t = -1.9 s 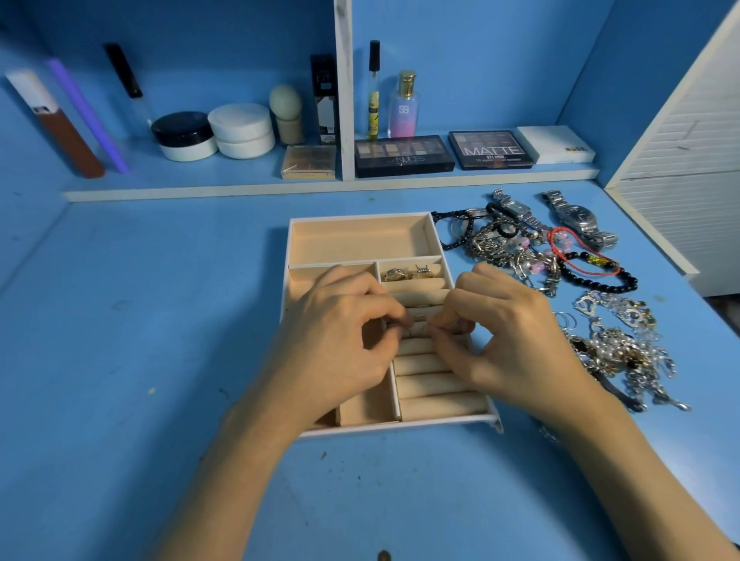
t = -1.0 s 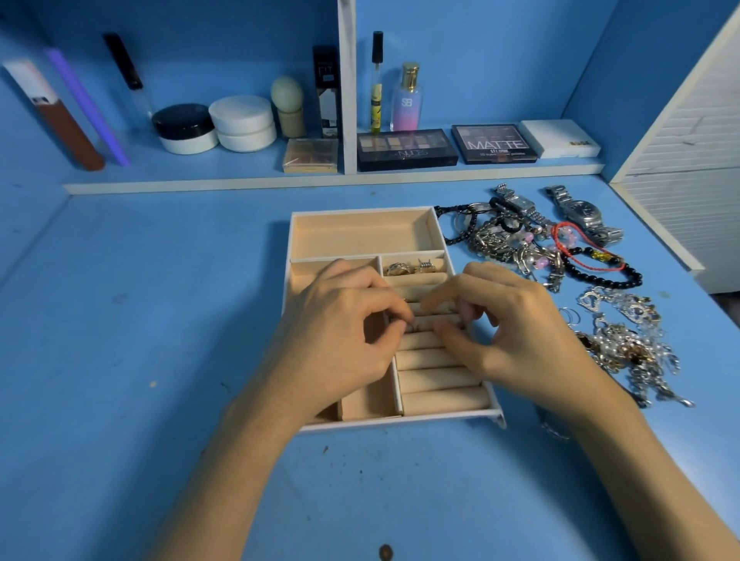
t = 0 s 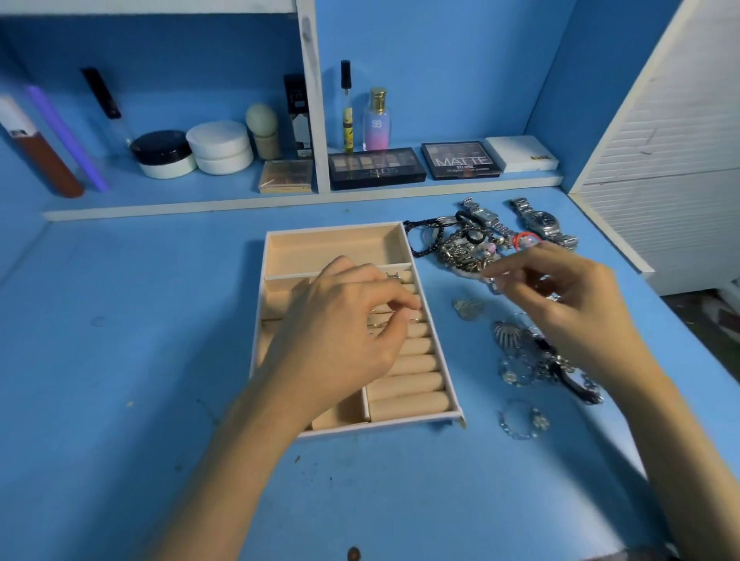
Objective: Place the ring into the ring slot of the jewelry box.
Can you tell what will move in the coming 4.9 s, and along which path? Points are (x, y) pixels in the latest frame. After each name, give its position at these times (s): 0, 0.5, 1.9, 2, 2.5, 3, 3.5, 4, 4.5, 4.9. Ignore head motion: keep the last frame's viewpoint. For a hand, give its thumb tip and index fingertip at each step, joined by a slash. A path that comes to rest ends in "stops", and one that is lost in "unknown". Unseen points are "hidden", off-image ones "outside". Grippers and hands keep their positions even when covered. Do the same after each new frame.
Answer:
thin silver ring: (536, 317) (536, 317) (519, 313) (518, 312) (503, 304) (419, 319) (417, 333) stops
thin silver ring: hidden hidden (519, 295) (518, 295) (454, 292) (387, 303) (385, 307) (383, 309) (387, 325) (384, 352)
left hand: (411, 307)/(425, 303) (546, 308)/(537, 290) (519, 288)/(522, 290) (520, 288)/(523, 287) (455, 290)/(464, 288) (388, 305)/(396, 294) (384, 310)/(392, 303) (384, 311)/(392, 304) (388, 324)/(394, 320) (386, 352)/(391, 350)
right hand: (496, 280)/(480, 278) (579, 277)/(558, 270) (521, 315)/(514, 304) (518, 315)/(519, 304) (505, 303)/(512, 304) (428, 314)/(432, 320) (423, 326)/(422, 331) (423, 330)/(413, 333) (434, 305)/(424, 302) (436, 304)/(425, 301)

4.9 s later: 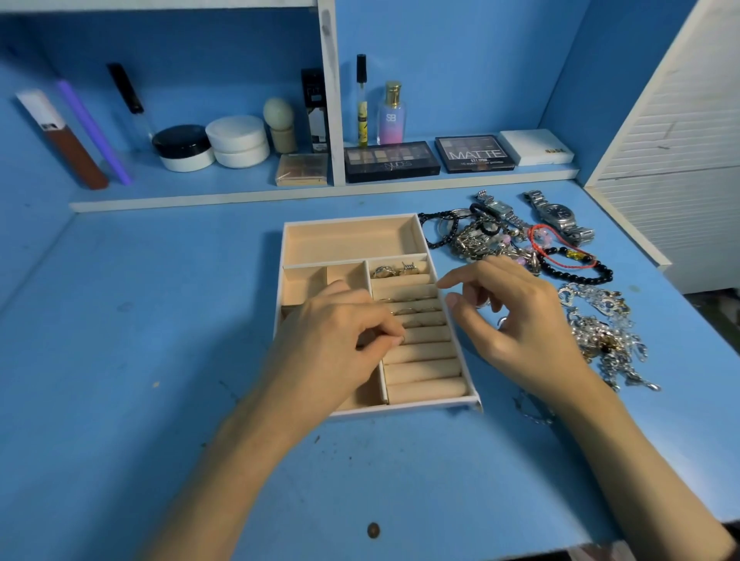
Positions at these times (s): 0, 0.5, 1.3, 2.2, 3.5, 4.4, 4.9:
thin silver ring: hidden hidden hidden (524, 320) (538, 291) (444, 294) (414, 323)
silver band ring: hidden hidden hidden (557, 329) (556, 300) (536, 286) (456, 292)
left hand: (403, 339)/(408, 336) (405, 332)/(419, 328) (461, 311)/(458, 315) (530, 314)/(540, 306) (538, 285)/(546, 286) (446, 297)/(451, 293) (420, 322)/(412, 326)
right hand: (452, 292)/(441, 289) (453, 293)/(438, 290) (513, 266)/(498, 264) (582, 322)/(544, 325) (556, 291)/(556, 295) (533, 288)/(528, 276) (459, 291)/(447, 283)

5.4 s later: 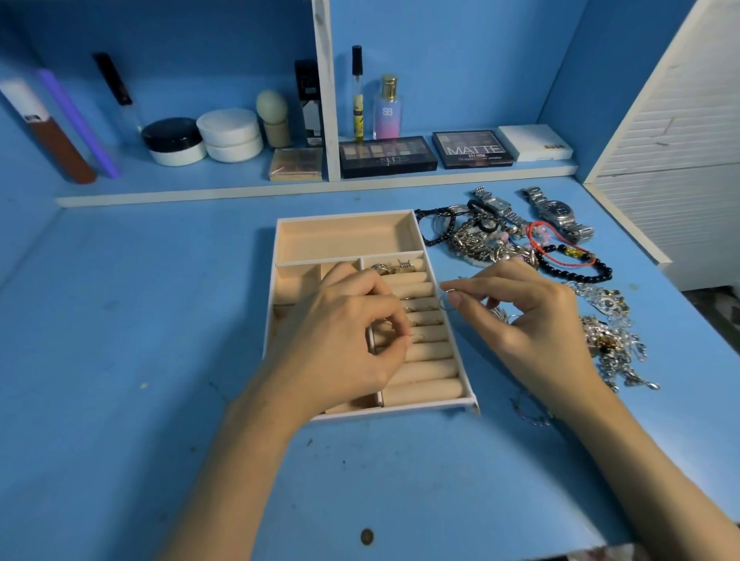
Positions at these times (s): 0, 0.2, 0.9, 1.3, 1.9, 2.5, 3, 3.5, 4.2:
silver band ring: (447, 296) (450, 295) (436, 315) (429, 335) (432, 340) hidden hidden hidden hidden
thin silver ring: hidden hidden hidden hidden hidden hidden hidden (523, 322) (528, 303)
left hand: (415, 337)/(410, 344) (424, 335)/(410, 340) (413, 335)/(426, 337) (399, 315)/(417, 324) (394, 317)/(413, 324) (408, 316)/(423, 321) (517, 312)/(532, 296) (528, 324)/(534, 310) (527, 299)/(531, 300)
right hand: (451, 293)/(441, 284) (453, 292)/(443, 285) (441, 313)/(431, 306) (438, 328)/(423, 322) (438, 333)/(435, 335) (466, 298)/(461, 303) (575, 279)/(566, 280) (572, 284)/(562, 284) (539, 325)/(538, 320)

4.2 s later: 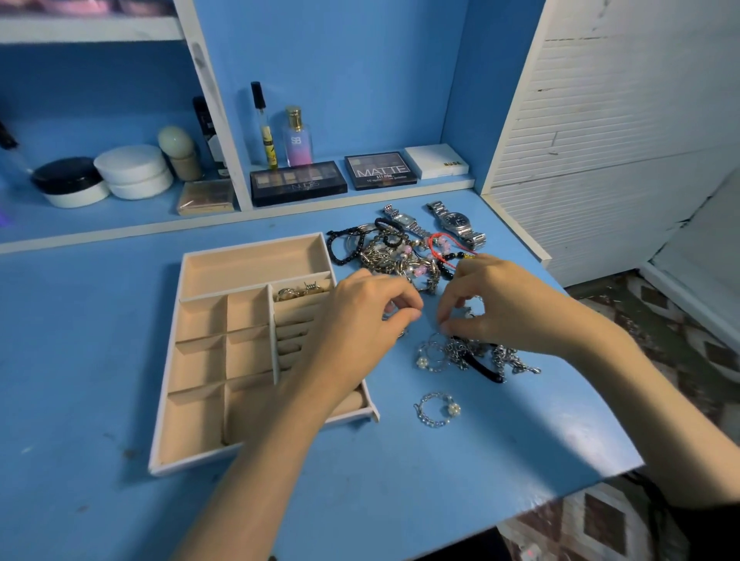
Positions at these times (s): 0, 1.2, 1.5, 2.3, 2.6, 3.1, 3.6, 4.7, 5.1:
thin silver ring: (421, 310) (397, 295) (319, 324) (301, 379) (298, 382) stops
thin silver ring: (441, 327) (424, 321) (389, 320) (325, 361) (324, 370) (316, 378) stops
left hand: (421, 307)/(424, 307) (396, 297)/(402, 283) (322, 333)/(327, 310) (305, 372)/(309, 373) (298, 373)/(307, 374) (281, 364)/(305, 353) (297, 375)/(299, 374) (255, 346)/(275, 348) (256, 348)/(276, 350)
right hand: (437, 328)/(435, 324) (424, 333)/(424, 315) (395, 323)/(378, 311) (327, 353)/(324, 352) (331, 356)/(329, 365) (331, 364)/(316, 355) (341, 346)/(339, 349) (325, 369)/(328, 372) (328, 364)/(321, 363)

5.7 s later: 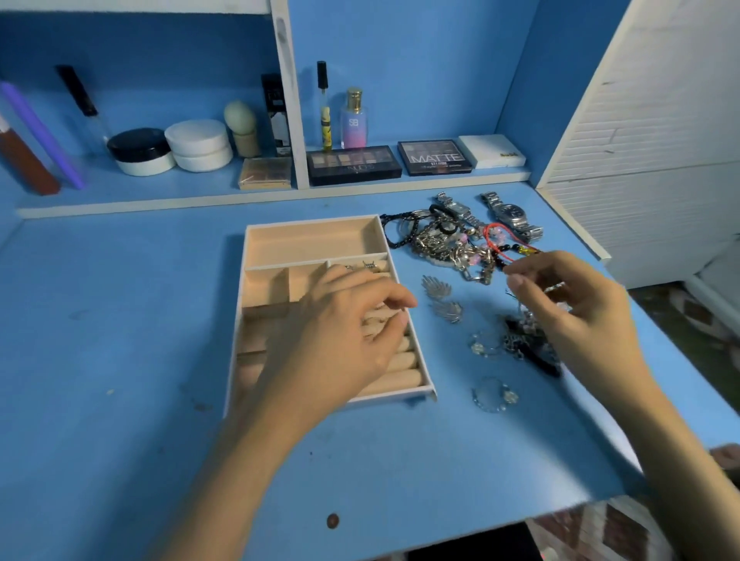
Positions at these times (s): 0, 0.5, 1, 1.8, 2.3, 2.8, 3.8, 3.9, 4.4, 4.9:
large thin silver ring: hidden hidden hidden (472, 341) (477, 306) (495, 305) (488, 313) stops
pearl and silver charm bracelet: (550, 330) (550, 330) (550, 330) (550, 330) (550, 330) (550, 330) (524, 318) (522, 316) (558, 306) (572, 302)
left hand: (405, 310)/(416, 305) (514, 351)/(515, 312) (485, 321)/(496, 306) (483, 348)/(484, 331) (475, 297)/(490, 289) (499, 293)/(509, 295) (489, 304)/(498, 306) stops
right hand: (510, 278)/(504, 279) (538, 288)/(526, 282) (534, 291)/(522, 285) (531, 294)/(520, 286) (536, 292)/(525, 283) (569, 280)/(552, 280) (564, 323)/(519, 311) (551, 314)/(530, 292) (560, 288)/(562, 288) (592, 269)/(587, 268)

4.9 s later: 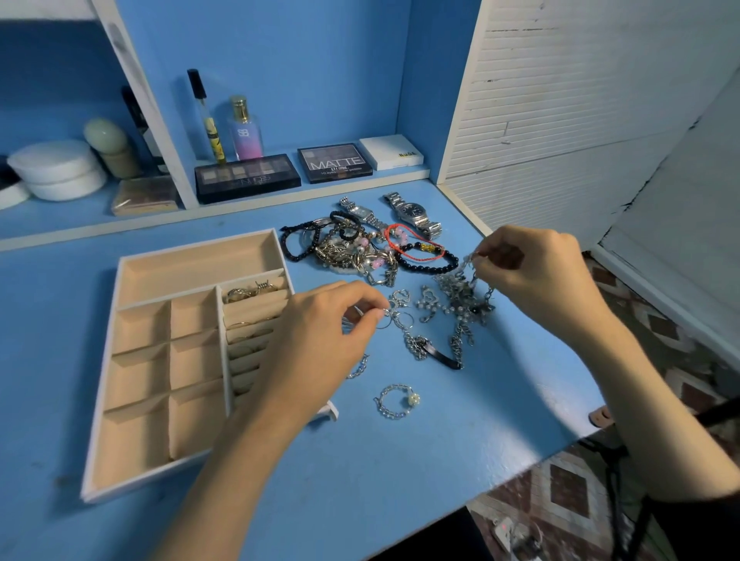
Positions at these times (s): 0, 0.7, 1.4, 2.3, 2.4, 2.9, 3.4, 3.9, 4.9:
large thin silver ring: (383, 318) (379, 315) (355, 290) (346, 285) (320, 283) (234, 344) (233, 351) (237, 355) (283, 396)
small silver ring: (404, 320) (404, 320) (400, 315) (405, 287) (385, 285) (286, 347) (289, 371) (288, 374) hidden
pearl and silver charm bracelet: (465, 294) hidden hidden (445, 300) stops
black bar chain bracelet: (442, 357) (422, 350) (436, 366) (436, 366) (436, 366) (436, 366) hidden hidden hidden
left hand: (381, 308)/(390, 307) (376, 303)/(385, 303) (353, 278)/(361, 276) (342, 275)/(352, 269) (320, 284)/(328, 267) (224, 337)/(230, 330) (224, 344)/(232, 335) (230, 347)/(235, 336) (282, 389)/(301, 378)
right hand: (477, 259)/(474, 260) (420, 355)/(420, 345) (396, 318)/(397, 306) (423, 295)/(409, 292) (406, 297)/(384, 285) (299, 340)/(297, 341) (302, 361)/(298, 368) (301, 367)/(299, 368) (338, 293)/(331, 299)

